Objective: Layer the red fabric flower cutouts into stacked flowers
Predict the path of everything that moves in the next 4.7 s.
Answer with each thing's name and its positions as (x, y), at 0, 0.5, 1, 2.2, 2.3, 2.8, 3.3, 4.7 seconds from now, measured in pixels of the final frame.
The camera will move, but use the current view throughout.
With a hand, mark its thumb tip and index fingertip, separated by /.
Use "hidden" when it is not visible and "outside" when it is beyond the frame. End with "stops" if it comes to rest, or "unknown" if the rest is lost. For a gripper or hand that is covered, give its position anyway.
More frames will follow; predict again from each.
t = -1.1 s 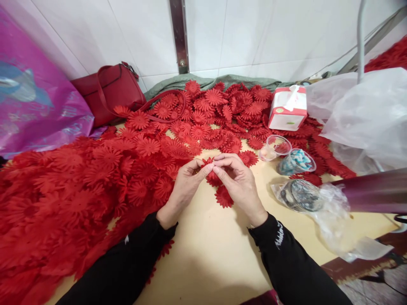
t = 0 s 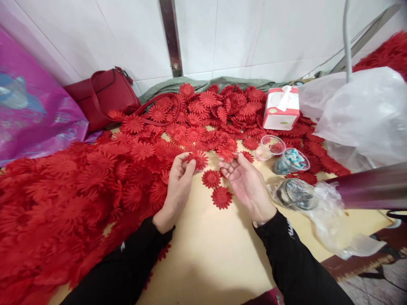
red fabric flower cutout: (227, 151) (239, 154) (206, 163) (214, 163) (231, 155) hidden hidden hidden
red fabric flower cutout: (198, 159) (189, 155) hidden hidden hidden hidden hidden hidden
red fabric flower cutout: hidden hidden hidden hidden (200, 171) (193, 158) (211, 165) (194, 162)
left hand: (196, 160)/(190, 157) (181, 155)/(181, 149) (207, 166)/(202, 163) (210, 167)/(201, 177) (204, 164)/(198, 174) (194, 159)/(192, 164) (209, 169)/(207, 174) (197, 162)/(192, 165)
right hand: (240, 150)/(234, 159) (236, 155)/(234, 157) (214, 168)/(210, 156) (224, 159)/(226, 165) (232, 156)/(234, 162) (218, 161)/(218, 148) (216, 164)/(218, 167) (231, 157)/(227, 151)

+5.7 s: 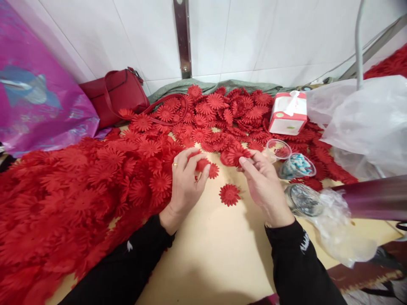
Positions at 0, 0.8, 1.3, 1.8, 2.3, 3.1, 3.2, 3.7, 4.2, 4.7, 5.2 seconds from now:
red fabric flower cutout: (237, 156) (214, 168) (212, 165) (218, 165) (217, 163) (192, 153) (191, 154) hidden hidden hidden hidden
red fabric flower cutout: hidden hidden hidden hidden hidden hidden hidden (213, 163) (211, 162) (214, 163) (236, 158)
left hand: (206, 167)/(207, 157) (210, 167)/(210, 172) (215, 168)/(211, 172) (218, 171)/(216, 174) (220, 173)/(214, 172) (193, 160)/(188, 162) (192, 162)/(188, 163) (210, 169)/(210, 171) (213, 167)/(211, 170) (206, 164)/(204, 171) (190, 156)/(190, 162)
right hand: (239, 158)/(238, 155) (227, 169)/(215, 163) (217, 170)/(213, 162) (227, 162)/(225, 166) (222, 167)/(220, 171) (235, 158)/(233, 159) (227, 161)/(222, 157) (247, 154)/(241, 152) (215, 169)/(213, 167) (225, 161)/(224, 166) (240, 155)/(241, 155)

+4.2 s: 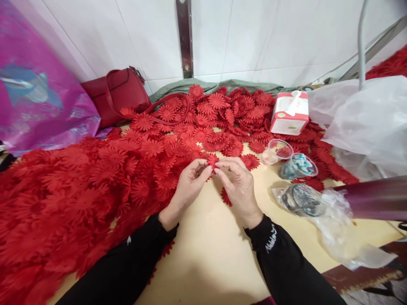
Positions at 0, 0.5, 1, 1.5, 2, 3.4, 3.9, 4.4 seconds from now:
red fabric flower cutout: (212, 162) (216, 162) (237, 158) (233, 156) (223, 163) (214, 168) (214, 169) (209, 168)
left hand: (215, 167)/(213, 170) (208, 164)/(206, 171) (192, 156)/(192, 162) (188, 155)/(188, 162) (190, 156)/(191, 162) (215, 166)/(214, 172) (213, 169)/(215, 173) (210, 170)/(212, 176)
right hand: (217, 168)/(215, 167) (227, 161)/(226, 165) (242, 155)/(243, 155) (239, 153)/(239, 153) (224, 161)/(226, 155) (217, 168)/(214, 168) (217, 171)/(212, 173) (215, 171)/(212, 169)

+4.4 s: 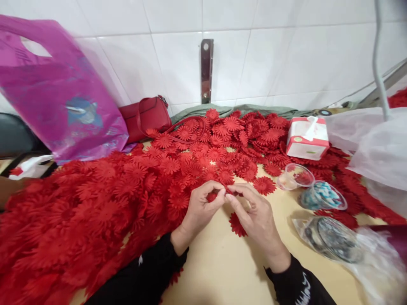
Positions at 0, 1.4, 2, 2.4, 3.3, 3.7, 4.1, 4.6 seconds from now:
red fabric flower cutout: (224, 190) hidden (230, 185) (228, 192) (252, 177) (248, 177) (227, 183) (228, 182)
left hand: (225, 192)/(226, 198) (205, 179)/(199, 170) (223, 187)/(220, 189) (229, 192)/(219, 196) (214, 186)/(203, 173) (214, 185)/(206, 171) (225, 187)/(220, 179) (231, 190)/(224, 193)

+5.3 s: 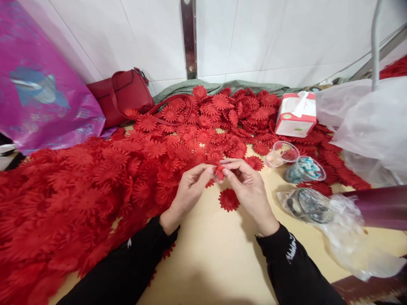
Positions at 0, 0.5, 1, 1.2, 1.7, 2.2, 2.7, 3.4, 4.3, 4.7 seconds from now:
red fabric flower cutout: (218, 170) (217, 166) (215, 165) (215, 166) (219, 167) (240, 162) (248, 162) (215, 167) (250, 162) (216, 162)
red fabric flower cutout: hidden hidden hidden hidden hidden (211, 161) (189, 161) hidden hidden hidden
left hand: (213, 166)/(220, 177) (219, 170)/(216, 173) (220, 170)/(209, 178) (221, 170)/(207, 180) (225, 173)/(211, 180) (207, 161)/(204, 160) (194, 167)/(192, 152) (215, 167)/(208, 171) (206, 162)/(205, 169) (208, 163)/(209, 169)
right hand: (224, 170)/(222, 170) (223, 170)/(222, 171) (221, 170)/(221, 168) (220, 172)/(221, 167) (226, 166)/(232, 170) (245, 159)/(253, 157) (246, 162)/(245, 162) (218, 174)/(218, 167) (250, 158)/(251, 163) (224, 168)/(228, 157)

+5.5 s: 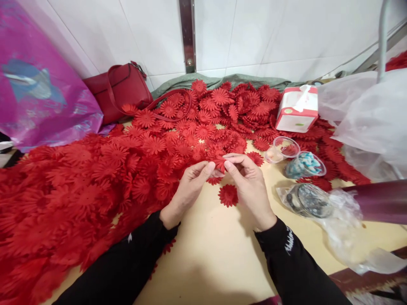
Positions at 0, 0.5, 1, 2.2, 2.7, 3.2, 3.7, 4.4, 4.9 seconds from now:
red fabric flower cutout: (218, 164) (247, 152) (217, 164) (214, 164) (251, 151) (217, 164) (213, 167) (231, 155) (217, 158)
left hand: (216, 165)/(220, 171) (214, 164)/(212, 169) (216, 166)/(215, 167) (219, 166)/(210, 173) (212, 163)/(210, 161) (217, 167)/(216, 165) (219, 166)/(209, 175) (205, 158)/(199, 150) (216, 166)/(213, 166)
right hand: (224, 163)/(223, 164) (253, 152)/(253, 154) (220, 168)/(224, 158) (221, 169)/(218, 165) (251, 152)/(254, 153) (220, 168)/(229, 155) (218, 170)/(219, 167) (236, 156)/(245, 150) (222, 167)/(231, 155)

